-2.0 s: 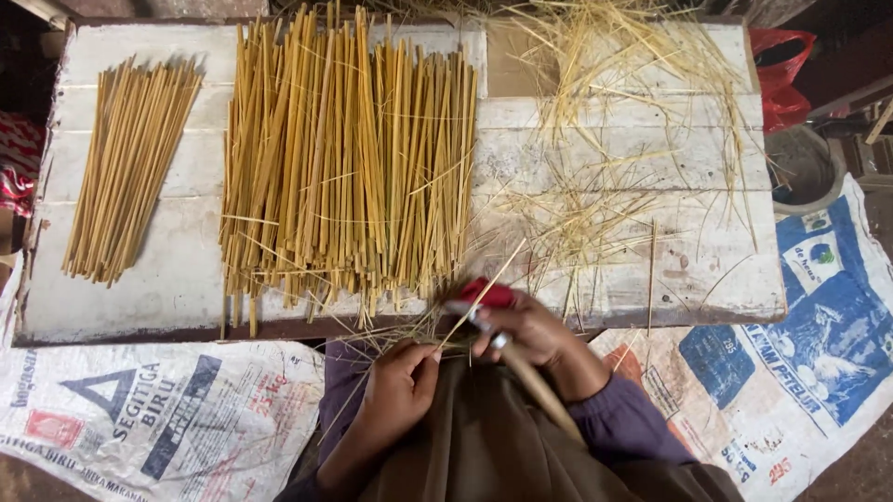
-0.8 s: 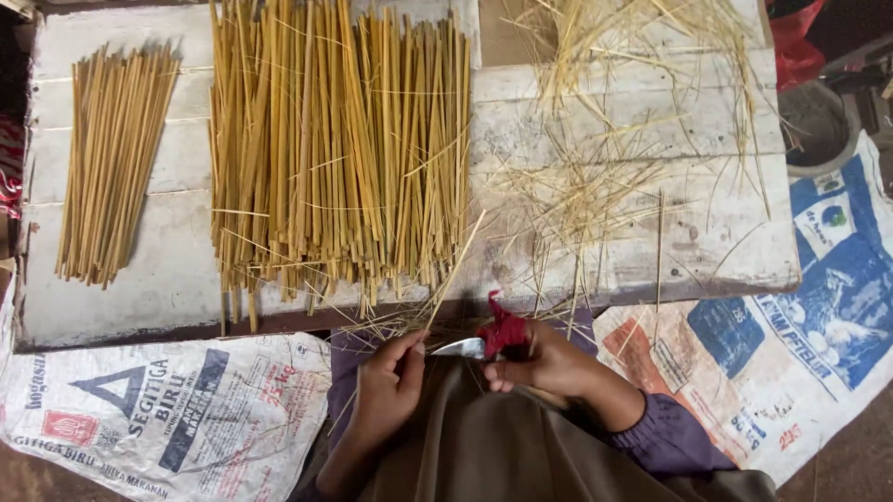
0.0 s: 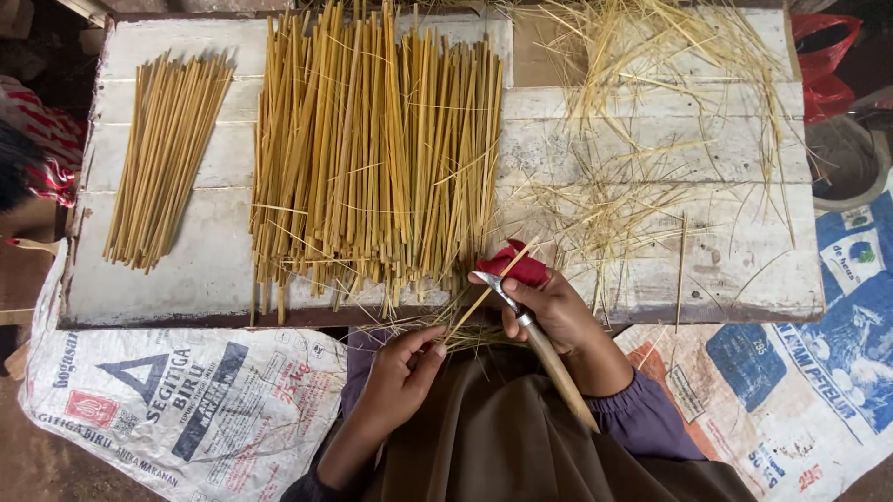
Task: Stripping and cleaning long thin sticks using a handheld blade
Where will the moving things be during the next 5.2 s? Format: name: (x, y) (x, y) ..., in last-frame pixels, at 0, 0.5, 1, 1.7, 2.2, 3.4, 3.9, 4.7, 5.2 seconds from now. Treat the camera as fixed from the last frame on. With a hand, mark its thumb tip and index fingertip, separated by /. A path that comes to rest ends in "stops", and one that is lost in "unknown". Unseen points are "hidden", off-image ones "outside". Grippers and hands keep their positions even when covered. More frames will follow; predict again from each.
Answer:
knife with wooden handle: (541, 346) (594, 316) (592, 331) (550, 356) (552, 354) (543, 351) (562, 334) (545, 342) (527, 366)
thin bamboo stick: (487, 293) (500, 283) (497, 293) (492, 288) (476, 274) (485, 287) (488, 289) (483, 291) (483, 297)
left hand: (442, 347)/(447, 327) (439, 349)/(444, 343) (448, 348)/(451, 345) (449, 338)/(448, 340) (436, 330)/(433, 334) (437, 341)/(439, 333) (438, 339)/(438, 333) (438, 338)/(442, 333) (447, 339)/(450, 338)
right hand: (503, 284)/(481, 269) (567, 230)/(549, 202) (564, 248)/(540, 222) (508, 291)/(492, 260) (511, 293)/(493, 271) (500, 292)/(474, 262) (526, 274)/(506, 250) (508, 278)/(488, 250) (485, 321)/(463, 295)

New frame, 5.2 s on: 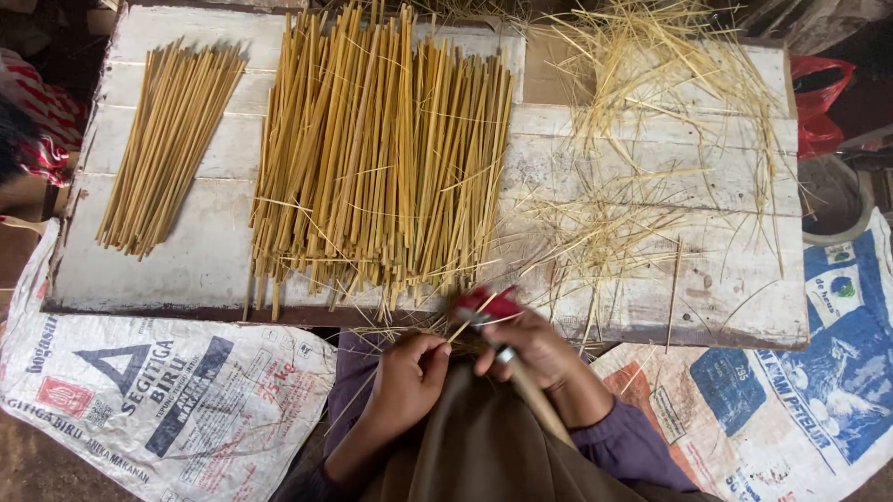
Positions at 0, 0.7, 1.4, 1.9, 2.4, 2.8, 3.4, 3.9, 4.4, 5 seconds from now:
knife with wooden handle: (522, 379) (560, 374) (622, 330) (569, 356) (569, 301) (524, 300) (562, 333) (622, 381) (615, 389) (594, 380)
thin bamboo stick: (481, 308) (491, 308) (507, 313) (508, 292) (232, 156) (144, 149) hidden hidden hidden hidden
thin bamboo stick: hidden hidden hidden hidden hidden hidden hidden hidden (481, 140) (563, 287)
left hand: (443, 347)/(446, 347) (454, 355)/(457, 333) (414, 386)/(417, 385) (412, 369)/(419, 366) (203, 316)/(212, 326) (155, 240)/(115, 222) (339, 218)/(313, 179) (430, 213)/(426, 211) (432, 215)/(428, 209) (484, 328)/(480, 300)
right hand: (484, 332)/(462, 304) (526, 301)/(498, 290) (608, 247)/(588, 235) (532, 288)/(518, 262) (547, 222)/(534, 206) (498, 235)/(486, 224) (545, 265)/(529, 248) (611, 318)/(602, 299) (598, 322)/(591, 305) (567, 296)/(554, 275)

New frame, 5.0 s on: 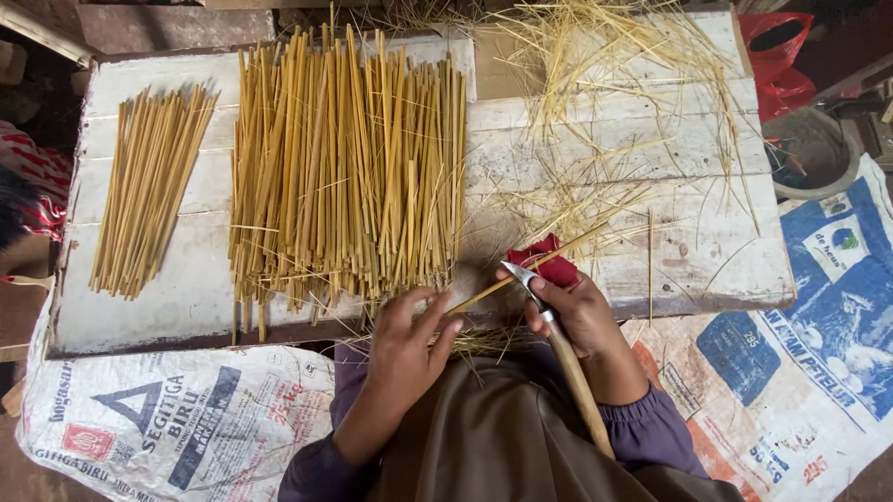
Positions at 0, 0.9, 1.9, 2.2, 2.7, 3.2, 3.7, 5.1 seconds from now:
knife with wooden handle: (567, 357) (737, 379) (661, 359) (664, 367) (585, 348) (628, 332) (626, 322) (597, 329)
thin bamboo stick: (527, 271) (737, 273) (628, 272) (632, 276) (546, 270) (499, 301) (493, 308) (495, 299)
flat yellow bamboo strip: hidden (342, 173) (378, 164) stops
flat yellow bamboo strip: hidden (511, 157) (507, 175) (429, 148) (415, 158) stops
left hand: (457, 321)/(450, 294) (361, 278)/(360, 274) (506, 195)/(520, 185) (476, 182)/(462, 197) (478, 322)/(480, 310) (432, 358)/(436, 349) (429, 368)/(433, 366) (437, 357)/(440, 349)
right hand: (531, 279)/(517, 260) (788, 303)/(783, 264) (668, 283)/(670, 279) (671, 286)/(673, 281) (552, 274)/(553, 265) (603, 235)/(593, 206) (606, 230)/(594, 209) (563, 256)/(547, 234)

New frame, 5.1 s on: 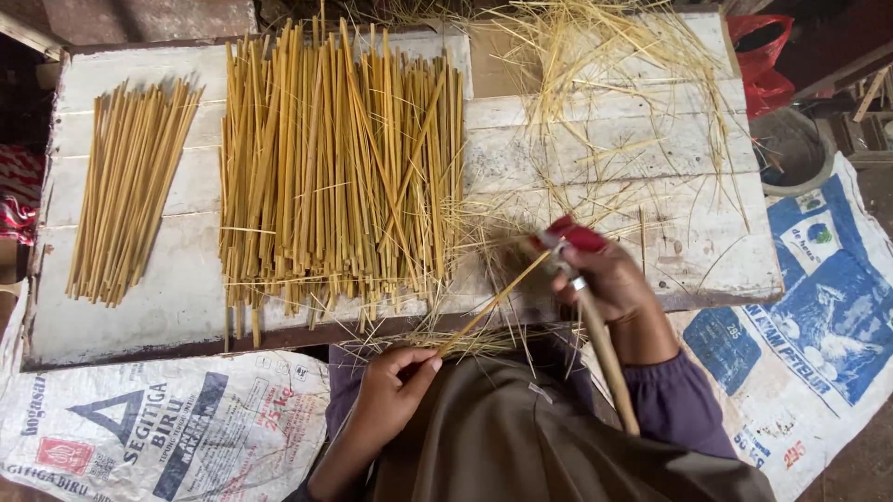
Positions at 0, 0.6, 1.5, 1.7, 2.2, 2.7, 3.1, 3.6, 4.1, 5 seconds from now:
knife with wooden handle: (599, 332) (621, 312) (601, 317) (506, 377) (500, 377) (505, 374) (494, 374) (499, 369) (506, 363) (523, 378)
thin bamboo stick: (494, 303) (492, 303) (495, 302) (499, 286) (496, 289) (490, 288) (490, 279) (485, 277) (485, 274) (488, 301)
left hand: (437, 363)/(439, 355) (432, 369)/(433, 361) (432, 363)/(433, 357) (443, 349)/(443, 345) (441, 348)/(441, 347) (433, 342)/(434, 336) (430, 336)/(430, 331) (426, 328)/(425, 327) (426, 327)/(421, 322) (450, 351)/(454, 347)
right hand: (564, 259)/(547, 237) (598, 232)/(580, 212) (575, 239)/(554, 220) (461, 337)/(449, 327) (458, 342)/(447, 330) (460, 329)/(441, 314) (449, 334)/(439, 325) (450, 323)/(432, 308) (457, 313)/(439, 292) (476, 332)/(460, 312)

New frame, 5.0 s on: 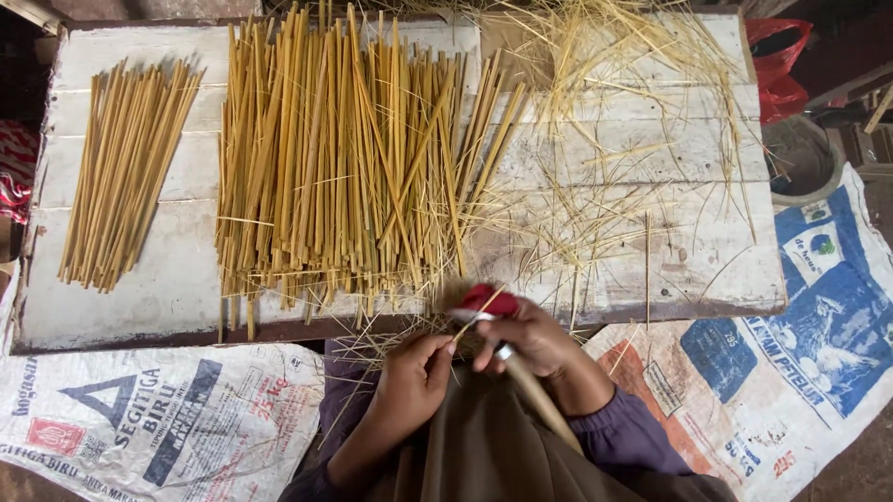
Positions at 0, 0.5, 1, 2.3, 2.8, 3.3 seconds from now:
knife with wooden handle: (523, 379) (597, 368) (577, 352) (533, 368) (565, 330) (570, 333)
thin bamboo stick: (491, 298) (400, 282) (486, 297) stops
left hand: (450, 348)/(454, 344) (413, 287)/(423, 274) (379, 372)/(371, 316) (436, 353)/(443, 347) (434, 361)/(443, 342) (430, 364)/(442, 351)
right hand: (477, 330)/(462, 308) (580, 303)/(564, 270) (547, 271)/(540, 280) (486, 304)/(460, 287) (529, 255)/(504, 234) (538, 250)/(513, 234)

